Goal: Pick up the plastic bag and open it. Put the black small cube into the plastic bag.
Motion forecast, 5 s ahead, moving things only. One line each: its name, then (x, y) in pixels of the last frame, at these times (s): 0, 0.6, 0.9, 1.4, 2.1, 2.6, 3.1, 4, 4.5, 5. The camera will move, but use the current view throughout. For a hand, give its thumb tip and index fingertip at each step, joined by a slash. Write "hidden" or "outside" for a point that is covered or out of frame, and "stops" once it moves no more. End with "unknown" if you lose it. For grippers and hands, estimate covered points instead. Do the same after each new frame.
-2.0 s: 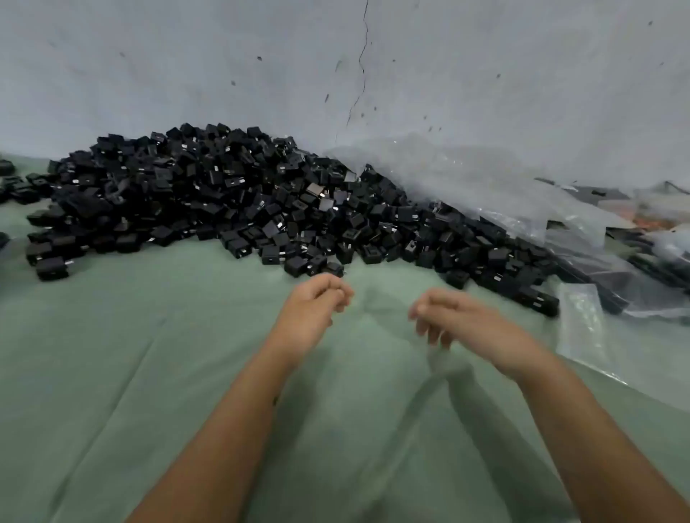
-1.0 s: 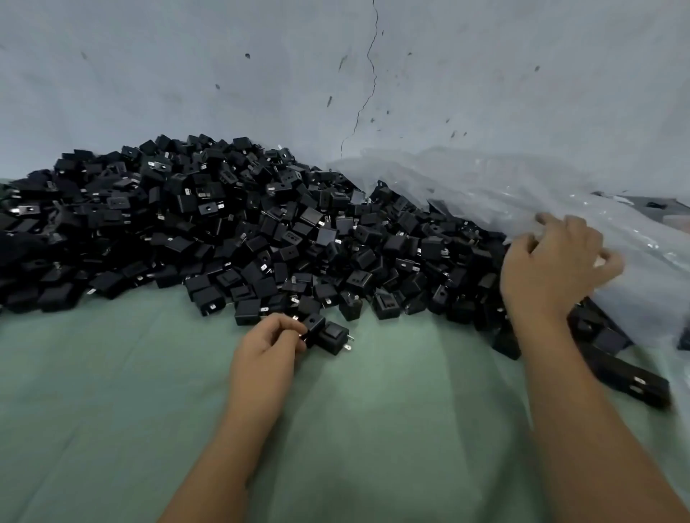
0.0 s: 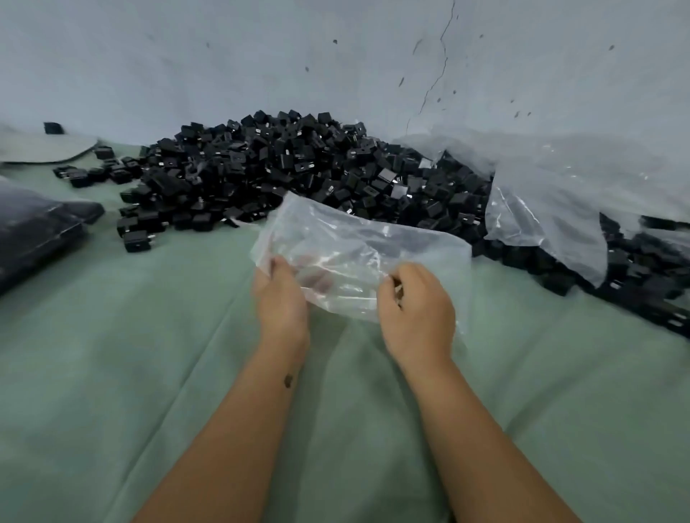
clear plastic zip bag: (361, 264) (285, 268) (260, 277) (262, 277) (279, 279) (275, 282) (270, 272) (282, 279) (274, 276) (284, 278)
small black cube plug: (406, 261) (406, 261) (406, 261) (406, 261) (407, 279) (391, 276) (370, 289) (376, 282) (388, 265) (369, 296)
left hand: (275, 257)/(284, 244) (369, 310)/(364, 321) (361, 316)/(335, 305) (320, 272)/(324, 282) (368, 321)/(360, 316) (356, 299)/(350, 313) (339, 285)/(328, 268) (332, 287)/(326, 253) (323, 294)/(338, 289) (337, 292)/(353, 285)
right hand: (393, 280)/(396, 295) (396, 278)/(398, 262) (367, 299)/(356, 282) (375, 289)/(364, 275) (396, 282)/(407, 271) (386, 294)/(386, 263) (367, 303)/(364, 278) (371, 281)/(365, 285) (396, 265)/(381, 268) (377, 279)/(381, 311)

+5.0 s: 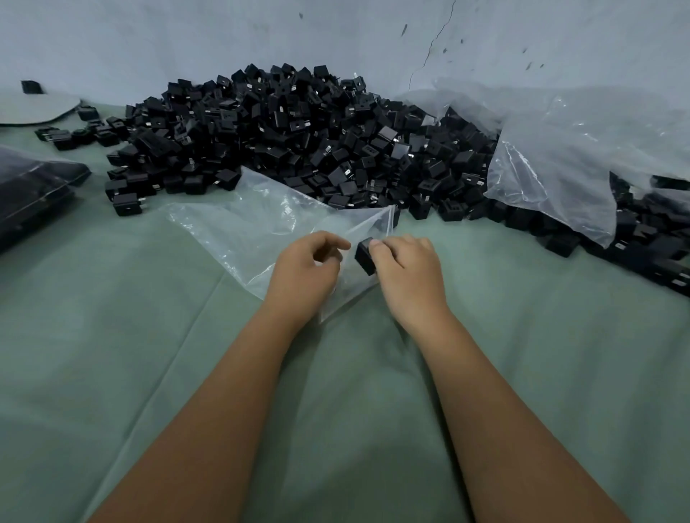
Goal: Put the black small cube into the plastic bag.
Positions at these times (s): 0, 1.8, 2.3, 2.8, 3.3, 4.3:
clear plastic zip bag: (278, 237) (339, 243) (340, 272) (327, 262) (255, 245) (268, 236)
small black cube plug: (368, 257) (271, 245) (214, 238) (154, 231) stops
small black cube plug: hidden (377, 198) (377, 198) (377, 198) (384, 210) (363, 221)
left hand: (334, 254)/(351, 246) (381, 286)/(418, 286) (361, 232)/(387, 254) (306, 237)/(297, 221) (368, 234)/(351, 207) (341, 234)/(351, 239)
right hand: (375, 240)/(380, 272) (332, 308)/(323, 270) unknown

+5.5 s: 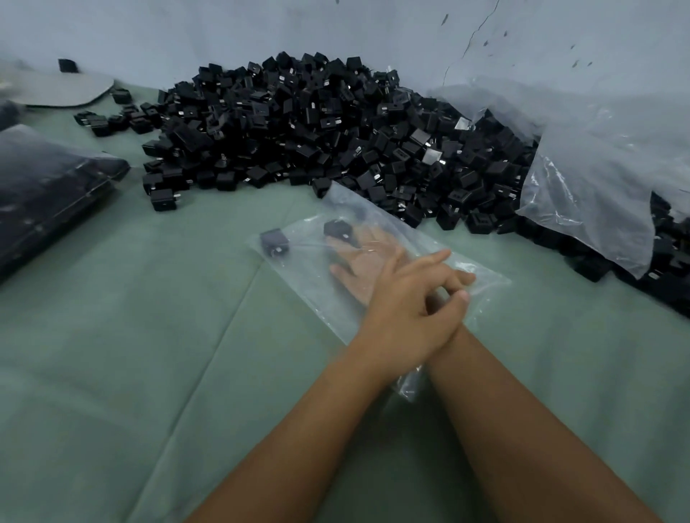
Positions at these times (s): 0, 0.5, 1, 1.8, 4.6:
clear plastic zip bag: (372, 275) (370, 279) (309, 260) (278, 254) (421, 313)
small black cube plug: hidden hidden (410, 216) (399, 233) (379, 242)
left hand: (459, 295)/(456, 307) (454, 305)/(452, 317) (329, 243)/(320, 232) (359, 272)/(351, 273) (359, 254)/(360, 234)

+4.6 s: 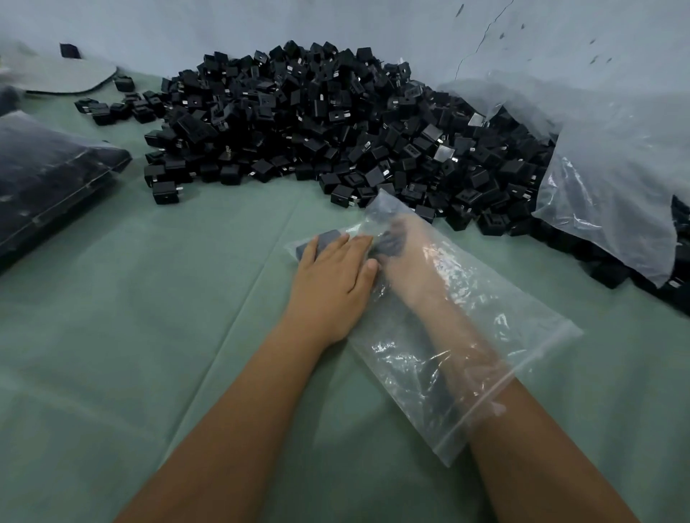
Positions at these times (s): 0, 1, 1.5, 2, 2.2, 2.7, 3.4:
clear plastic zip bag: (431, 318) (437, 319) (425, 320) (359, 279) (319, 264) (314, 258) (310, 257)
small black cube plug: (305, 251) (314, 252) (207, 283) stops
small black cube plug: (389, 243) (360, 261) (229, 241) stops
small black cube plug: hidden hidden hidden hidden (427, 218) (427, 222) (424, 256)
left hand: (369, 255)/(369, 233) (322, 248)/(321, 222) (398, 270)/(405, 237) (363, 261)/(346, 226) (331, 260)/(306, 226) (423, 273)/(400, 241) (400, 280)/(394, 285)
right hand: (379, 249)/(387, 228) (350, 274)/(339, 248) unknown

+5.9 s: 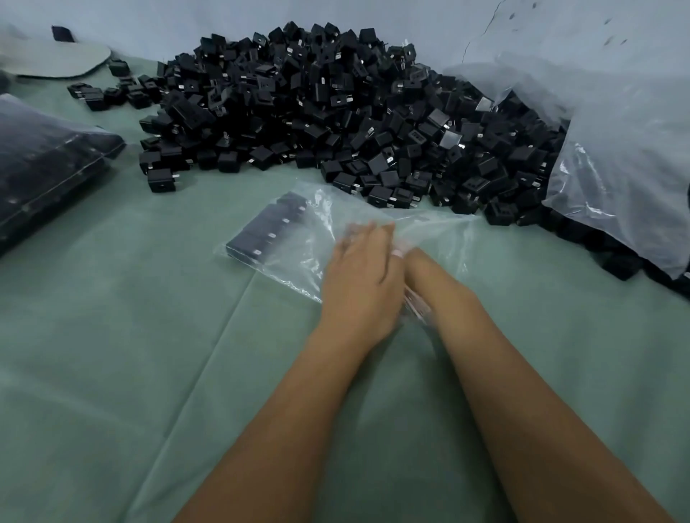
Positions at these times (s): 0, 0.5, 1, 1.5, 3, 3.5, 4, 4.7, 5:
clear plastic zip bag: (350, 253) (327, 245) (326, 242) (317, 244) (350, 252) (369, 260) (370, 271) (325, 335) (317, 305)
small black cube plug: (465, 205) (465, 205) (472, 207) (388, 257) hidden hidden (386, 184) stops
bunch of black cube plugs: hidden hidden hidden hidden hidden hidden (392, 188) (379, 173) (346, 152)
left hand: (392, 247)/(395, 232) (355, 247)/(351, 241) (359, 250)/(357, 243) (369, 243)/(370, 252) (434, 271)/(419, 284) (445, 282)/(434, 292) (375, 256)/(373, 228) (365, 244)/(377, 210) (361, 241)/(373, 214)
right hand: (392, 254)/(387, 265) (472, 219)/(462, 185) (462, 213)/(474, 189) (375, 267)/(394, 249) unknown

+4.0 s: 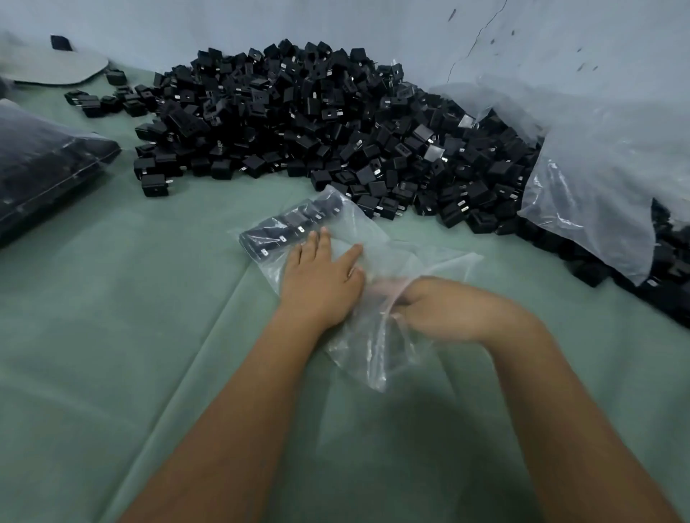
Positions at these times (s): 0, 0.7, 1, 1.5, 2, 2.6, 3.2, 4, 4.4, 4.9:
clear plastic zip bag: (356, 275) (311, 337) (304, 307) (293, 306) (345, 276) (332, 252) (341, 252) (338, 253) (342, 258) (353, 261)
small black cube plug: hidden hidden hidden (396, 238) (415, 239) (394, 223) (330, 304) (334, 290) (307, 262) (294, 216)
bunch of black cube plugs: (377, 196) (366, 182) (335, 162) (427, 213) (492, 248) (478, 253) stops
left hand: (360, 261)/(359, 234) (351, 249)/(363, 217) (347, 247)/(360, 221) (338, 234)/(332, 194) (373, 193)/(357, 149) (377, 339)/(377, 293) (317, 298)/(323, 289) (320, 266)/(325, 275) (256, 244)/(260, 230) (285, 252)/(300, 229)
right hand: (391, 312)/(371, 310) (352, 189)/(343, 163) (294, 178)/(288, 163) (369, 200)/(362, 178) (438, 203)/(429, 186) (380, 217)/(402, 190) (315, 302)/(333, 287) (319, 290)/(333, 305) (317, 296)/(311, 285) (298, 239)/(291, 223)

